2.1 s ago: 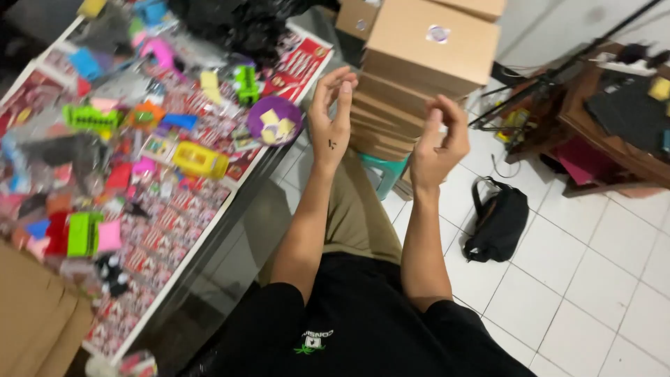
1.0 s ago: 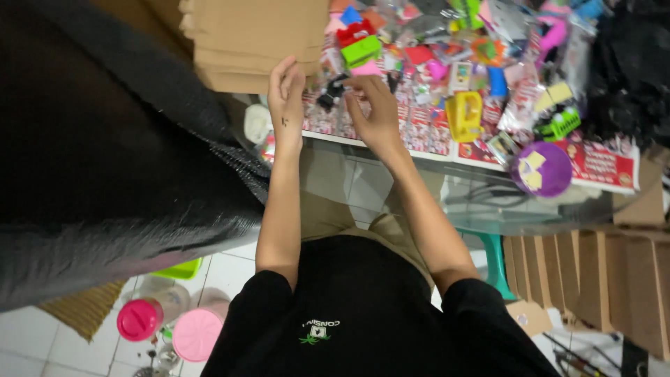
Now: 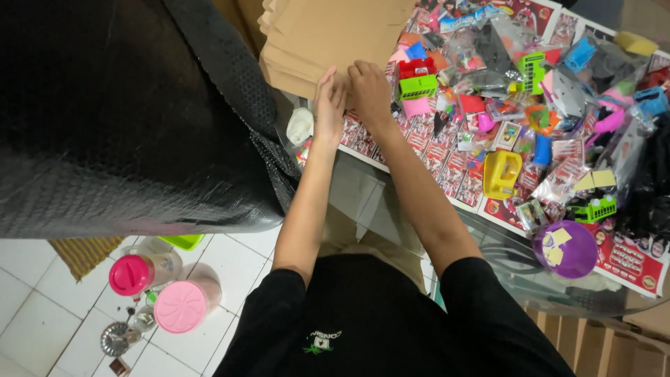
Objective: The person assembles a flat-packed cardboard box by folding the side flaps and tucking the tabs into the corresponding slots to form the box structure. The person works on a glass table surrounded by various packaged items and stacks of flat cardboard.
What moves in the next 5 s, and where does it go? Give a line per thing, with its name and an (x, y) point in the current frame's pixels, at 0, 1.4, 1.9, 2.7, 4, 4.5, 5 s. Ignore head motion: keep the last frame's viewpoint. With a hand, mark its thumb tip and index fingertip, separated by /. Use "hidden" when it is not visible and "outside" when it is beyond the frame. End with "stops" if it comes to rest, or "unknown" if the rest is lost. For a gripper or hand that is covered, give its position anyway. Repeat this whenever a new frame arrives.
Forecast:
flat brown cardboard box blank with round sticker: (340, 26) (321, 77) (405, 71) (403, 54) (434, 18) (443, 16) (436, 19)
left hand: (331, 79)/(333, 67) (305, 109)/(321, 107) (371, 100)/(371, 91) (401, 104)/(406, 113) (373, 50)/(389, 47) (365, 54)/(380, 47) (389, 58)/(387, 54)
right hand: (353, 80)/(351, 71) (377, 84)/(393, 64) (427, 103)/(440, 89) (414, 108)/(418, 111) (451, 57)/(453, 45) (449, 65)/(438, 64) (455, 63)/(459, 54)

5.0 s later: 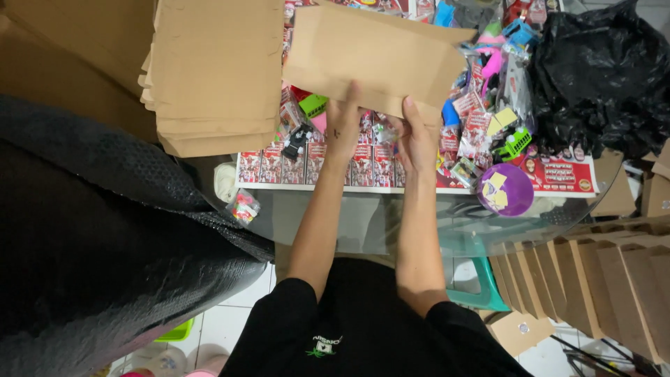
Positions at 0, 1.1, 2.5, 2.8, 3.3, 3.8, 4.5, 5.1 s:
flat brown cardboard box blank with round sticker: (375, 60) (318, 114) (364, 102) (348, 85) (350, 86) (357, 90) stops
left hand: (354, 86)/(355, 81) (291, 121)/(307, 98) (361, 118)/(348, 104) (340, 109)/(337, 102) (359, 121)/(347, 108) (363, 115)/(352, 106) (368, 116)/(352, 100) (362, 116)/(354, 100)
right hand: (411, 94)/(415, 86) (352, 133)/(361, 109) (391, 117)/(402, 108) (381, 118)/(427, 93) (382, 118)/(408, 103) (395, 115)/(410, 106) (377, 123)/(382, 109) (357, 137)/(370, 103)

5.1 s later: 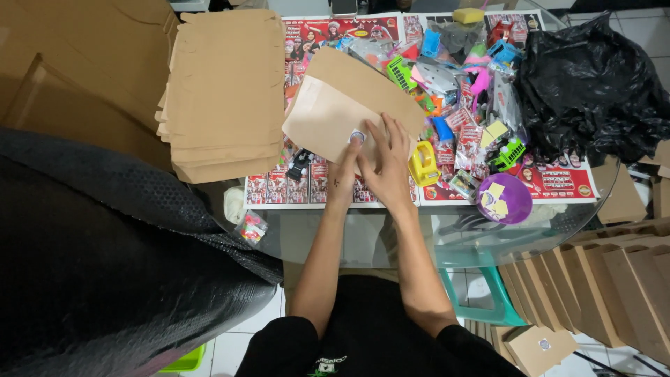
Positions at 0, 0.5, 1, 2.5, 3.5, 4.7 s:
flat brown cardboard box blank with round sticker: (353, 111) (347, 107) (342, 104) (388, 114) (389, 133) (370, 127)
left hand: (359, 135)/(351, 122) (346, 134)/(342, 122) (344, 139)/(344, 128) (366, 137)/(365, 124) (359, 139)/(340, 126) (372, 135)/(365, 127)
right hand: (356, 155)/(365, 123) (341, 171)/(354, 126) (378, 140)/(392, 124) (396, 136)/(403, 127) (392, 136)/(401, 134) (389, 148)/(399, 139)

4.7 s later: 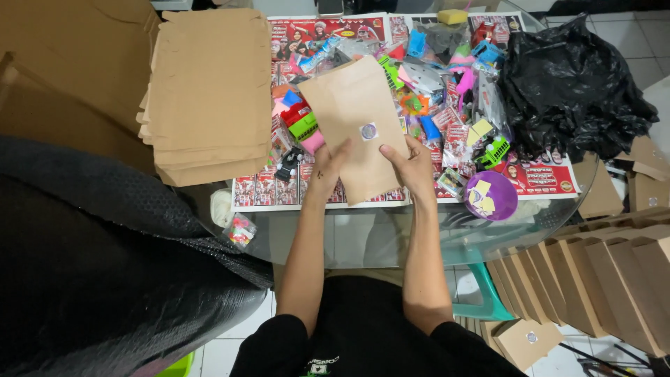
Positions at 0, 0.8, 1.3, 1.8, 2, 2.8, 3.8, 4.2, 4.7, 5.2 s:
flat brown cardboard box blank with round sticker: (358, 126) (340, 112) (351, 118) (354, 125) (353, 120) (364, 139) (364, 124) (375, 124) (350, 126) (339, 110)
left hand: (361, 134)/(353, 126) (360, 133)/(350, 122) (335, 128)/(330, 120) (298, 124)/(293, 119) (309, 123)/(303, 116) (351, 142)/(342, 123) (321, 125)/(312, 118) (358, 129)/(324, 100) (346, 126)/(311, 120) (336, 141)/(326, 131)
right hand: (377, 146)/(387, 137) (367, 141)/(376, 139) (384, 142)/(387, 147) (386, 145)/(396, 137) (384, 143)/(394, 136) (396, 139)/(402, 125) (390, 139)/(391, 125) (393, 145)/(423, 121) (384, 141)/(419, 113) (369, 143)/(383, 136)

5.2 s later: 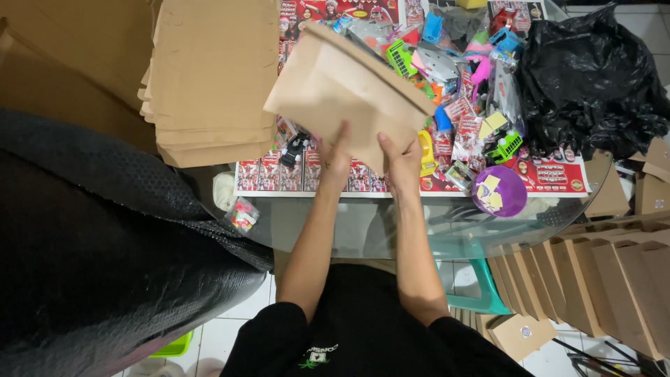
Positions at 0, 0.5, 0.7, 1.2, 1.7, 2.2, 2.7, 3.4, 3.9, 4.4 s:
flat brown cardboard box blank with round sticker: (351, 96) (356, 85) (362, 91) (365, 105) (354, 138) (379, 126) (399, 128) (403, 139) (410, 159) (414, 165)
left hand: (346, 129)/(336, 117) (367, 122)/(370, 112) (338, 120)/(340, 120) (314, 118)/(320, 113) (305, 119)/(304, 115) (349, 121)/(329, 104) (373, 124)/(340, 95) (333, 111)/(336, 104) (335, 116)/(351, 115) (354, 120)/(354, 118)
right hand: (380, 132)/(395, 126) (381, 129)/(393, 124) (389, 131)/(398, 125) (395, 135)/(400, 129) (407, 140)/(427, 110) (421, 132)/(431, 110) (450, 132)/(457, 112) (455, 127)/(474, 113) (350, 137)/(348, 119) (365, 132)/(362, 123)

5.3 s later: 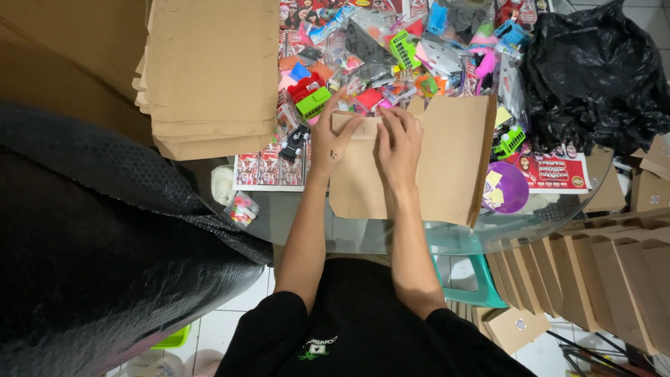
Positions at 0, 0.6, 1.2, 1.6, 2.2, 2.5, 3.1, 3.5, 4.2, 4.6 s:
flat brown cardboard box blank with round sticker: (412, 163) (413, 171) (395, 167) (386, 161) (376, 162) (379, 163) (375, 166) (365, 160) (357, 162) (351, 165)
left hand: (363, 117)/(348, 88) (378, 122)/(375, 122) (384, 125)/(391, 116) (363, 116)/(369, 115) (384, 120)/(369, 119) (384, 123)/(377, 124) (380, 123)/(385, 117) (370, 121)/(376, 108) (385, 122)/(389, 118) (386, 122)/(389, 115)
right hand: (378, 124)/(379, 110) (379, 125)/(378, 123) (386, 123)/(391, 110) (397, 116)/(408, 97) (387, 122)/(391, 106) (390, 123)/(389, 116) (390, 120)/(390, 114) (392, 124)/(393, 118) (400, 119)/(397, 119) (406, 120)/(405, 121)

